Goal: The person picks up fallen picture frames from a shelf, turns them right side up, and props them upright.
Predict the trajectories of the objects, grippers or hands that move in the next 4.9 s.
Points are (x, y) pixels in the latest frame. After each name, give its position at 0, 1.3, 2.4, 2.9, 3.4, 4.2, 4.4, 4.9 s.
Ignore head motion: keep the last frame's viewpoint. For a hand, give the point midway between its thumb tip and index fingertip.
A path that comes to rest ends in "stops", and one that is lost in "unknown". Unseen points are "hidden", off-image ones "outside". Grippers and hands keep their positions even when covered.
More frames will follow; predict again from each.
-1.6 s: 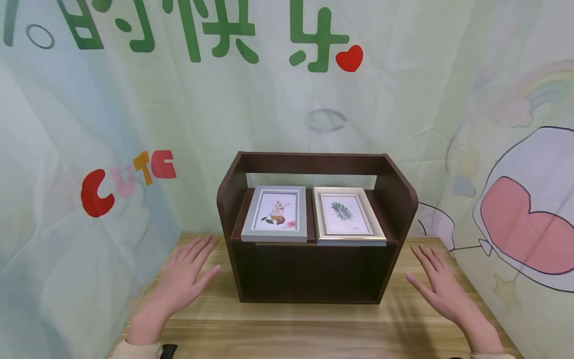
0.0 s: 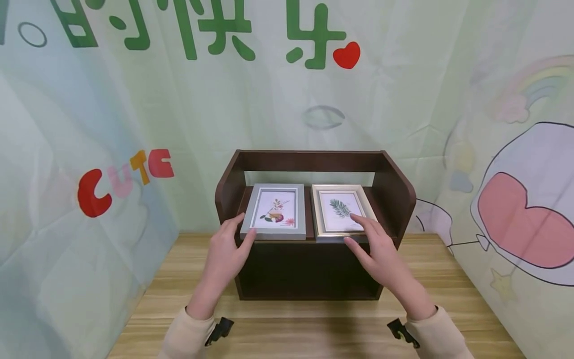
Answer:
gray picture frame with floral print: (274, 210) (274, 210) (276, 207) (277, 201) (278, 193) (279, 189) stops
left hand: (239, 221) (245, 211) (242, 209) (242, 206) (242, 203) (242, 198) stops
right hand: (336, 229) (288, 209) (292, 209) (295, 205) stops

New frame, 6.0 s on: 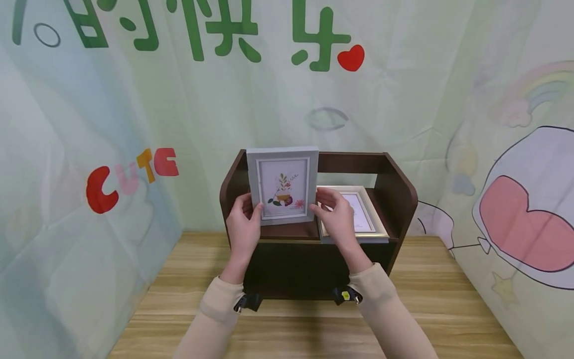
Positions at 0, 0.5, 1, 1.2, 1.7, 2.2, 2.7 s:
left hand: (248, 198) (254, 204) (261, 209) (264, 210) (268, 212) (273, 214) (277, 215)
right hand: (303, 197) (310, 190) (311, 183) (310, 180) (308, 169) (295, 159) (280, 160)

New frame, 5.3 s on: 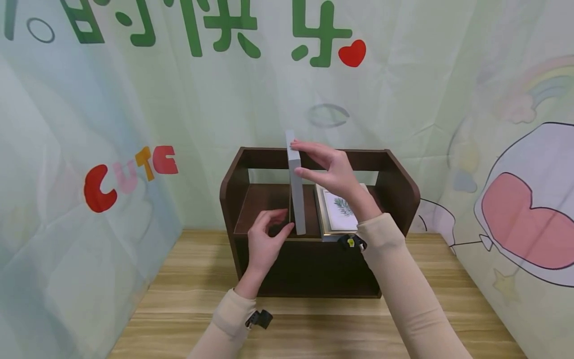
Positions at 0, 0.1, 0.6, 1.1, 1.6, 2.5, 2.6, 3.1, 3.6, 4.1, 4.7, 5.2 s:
gray picture frame with floral print: hidden (296, 183) (293, 182) (292, 182) (286, 184) (282, 186) stops

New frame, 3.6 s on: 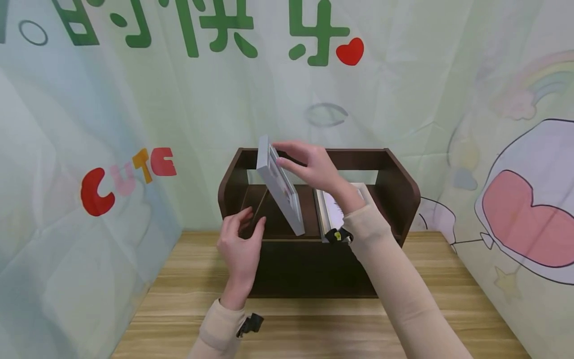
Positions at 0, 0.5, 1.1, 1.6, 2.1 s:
left hand: (249, 213) (268, 209) (278, 212) (271, 212) (258, 208)
right hand: (266, 156) (274, 160) (271, 172) (276, 173) (286, 175)

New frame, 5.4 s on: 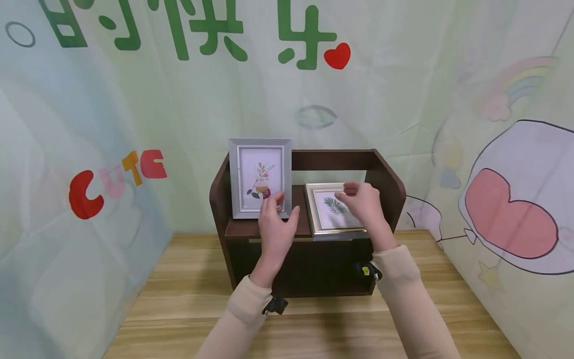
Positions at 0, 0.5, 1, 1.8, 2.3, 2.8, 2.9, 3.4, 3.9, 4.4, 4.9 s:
gold picture frame with leaf print: (339, 209) (339, 209) (339, 208) (336, 203) (336, 196) (337, 188) (337, 187) (336, 184) (337, 183) stops
left hand: (281, 200) (300, 211) (304, 213) (300, 209) (299, 205) (298, 198) (297, 198) (295, 195) stops
right hand: (329, 190) (348, 202) (347, 204) (354, 201) (354, 195) (354, 188) (354, 187) (352, 186) stops

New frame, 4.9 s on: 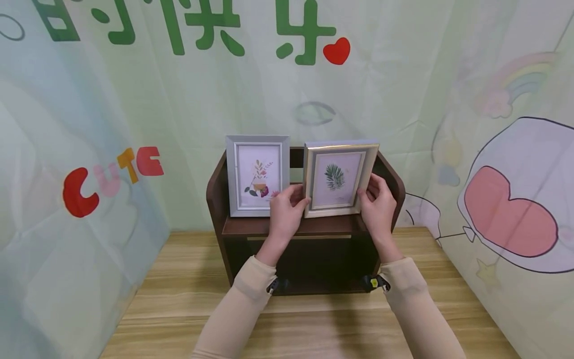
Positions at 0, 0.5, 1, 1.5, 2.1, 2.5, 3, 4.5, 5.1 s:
left hand: (298, 192) (300, 194) (303, 198) (306, 199) (312, 201) (314, 202) (317, 201) (331, 208) (324, 205)
right hand: (351, 180) (355, 173) (356, 165) (359, 155) (350, 148) (334, 149) (326, 153) (334, 151) (334, 151)

